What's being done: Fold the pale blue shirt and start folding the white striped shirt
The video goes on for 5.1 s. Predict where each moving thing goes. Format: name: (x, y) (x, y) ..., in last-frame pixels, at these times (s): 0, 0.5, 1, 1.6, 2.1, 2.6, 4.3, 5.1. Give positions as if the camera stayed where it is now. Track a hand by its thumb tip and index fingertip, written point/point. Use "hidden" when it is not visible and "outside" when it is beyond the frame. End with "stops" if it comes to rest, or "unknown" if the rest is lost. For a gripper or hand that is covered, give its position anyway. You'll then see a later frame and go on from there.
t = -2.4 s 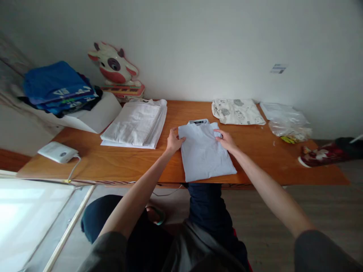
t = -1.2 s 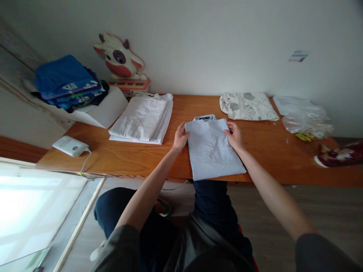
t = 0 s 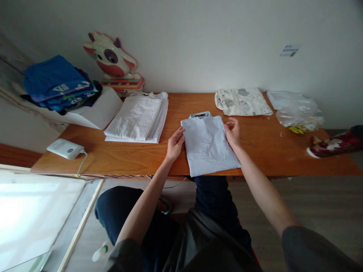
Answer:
left hand: (186, 137)/(186, 131) (185, 137)/(186, 132) (181, 137)/(184, 133) (175, 139)/(179, 134) stops
right hand: (225, 125)/(229, 118) (228, 123)/(229, 120) (233, 121)/(231, 118) (230, 131)/(227, 125) (232, 131)/(227, 126) (230, 130)/(226, 126) (223, 142)/(220, 131) (218, 140)/(216, 125)

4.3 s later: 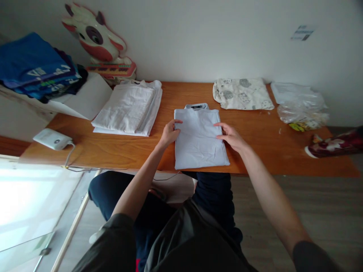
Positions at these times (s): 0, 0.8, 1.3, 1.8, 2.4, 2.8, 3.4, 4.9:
right hand: (216, 137)/(214, 126) (211, 136)/(211, 119) (197, 142)/(196, 130) (196, 136)/(193, 125) (176, 132)/(174, 121) (176, 132)/(174, 120) (181, 123)/(180, 115) (167, 135)/(168, 123)

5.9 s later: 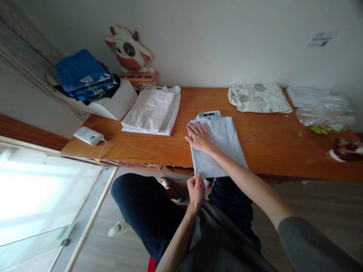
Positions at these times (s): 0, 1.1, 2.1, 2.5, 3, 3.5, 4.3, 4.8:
pale blue shirt: (217, 146) (212, 144) (209, 144) (208, 144) (208, 143) (211, 161) (256, 180) (263, 147)
left hand: (198, 172)/(200, 187) (198, 166)/(200, 183) (230, 170)/(231, 186) (234, 168)/(237, 181) (195, 168)/(203, 182) (196, 193)/(198, 202) (201, 174)/(212, 179) (224, 149)/(219, 143)
right hand: (186, 137)/(187, 126) (186, 136)/(187, 124) (187, 138)/(187, 125) (187, 138)/(186, 125) (226, 139)/(223, 139) (242, 182)/(245, 173) (290, 188)/(294, 170) (301, 151)/(295, 132)

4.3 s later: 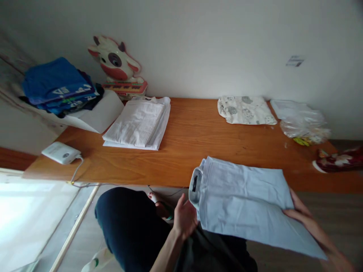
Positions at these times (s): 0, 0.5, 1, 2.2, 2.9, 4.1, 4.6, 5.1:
pale blue shirt: (247, 201) (235, 173) hidden (241, 109) stops
white striped shirt: (136, 123) (136, 123) (136, 123) (188, 155) (201, 146) (202, 155) (205, 158) (205, 159)
left hand: (189, 196)/(202, 200) (212, 168)/(207, 160) unknown
right hand: (279, 206)/(281, 184) (286, 168)/(279, 149) unknown

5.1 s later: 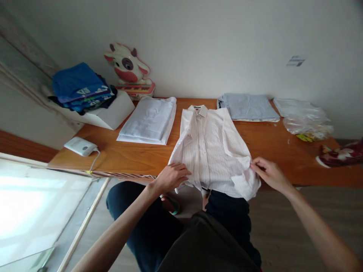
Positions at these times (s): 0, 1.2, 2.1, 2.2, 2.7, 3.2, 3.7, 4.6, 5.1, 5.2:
white striped shirt: (211, 152) (214, 179) (223, 170) stops
left hand: (187, 180)/(192, 177) (178, 199)/(178, 193) (184, 206)/(185, 206) (183, 206)/(185, 207) (138, 161)/(136, 156) (144, 145)/(132, 139) (107, 150)/(112, 149) (61, 161)/(74, 155) (66, 162)/(68, 160) (58, 148)/(63, 144)
right hand: (255, 163)/(256, 165) (278, 226)/(271, 218) (231, 141)/(229, 132) (221, 139)/(217, 129) (195, 138)/(196, 127) (195, 138)/(197, 125) (195, 138)/(198, 125) (187, 138)/(184, 130) (184, 139)/(184, 129) (183, 138)/(183, 129)

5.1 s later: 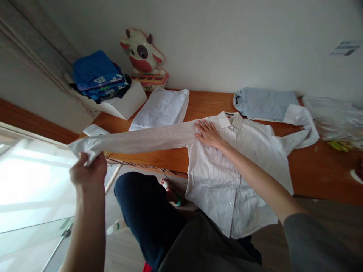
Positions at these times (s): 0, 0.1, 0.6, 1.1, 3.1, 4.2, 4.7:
left hand: (86, 147)/(88, 145) (79, 133)/(83, 130) (224, 134)/(241, 126) (192, 155)/(186, 141) (186, 151)/(194, 150) (184, 151)/(190, 148) (185, 155)/(195, 150)
right hand: (196, 135)/(196, 124) (195, 134)/(195, 124) (293, 165)/(258, 148) (318, 176)/(308, 159) unknown

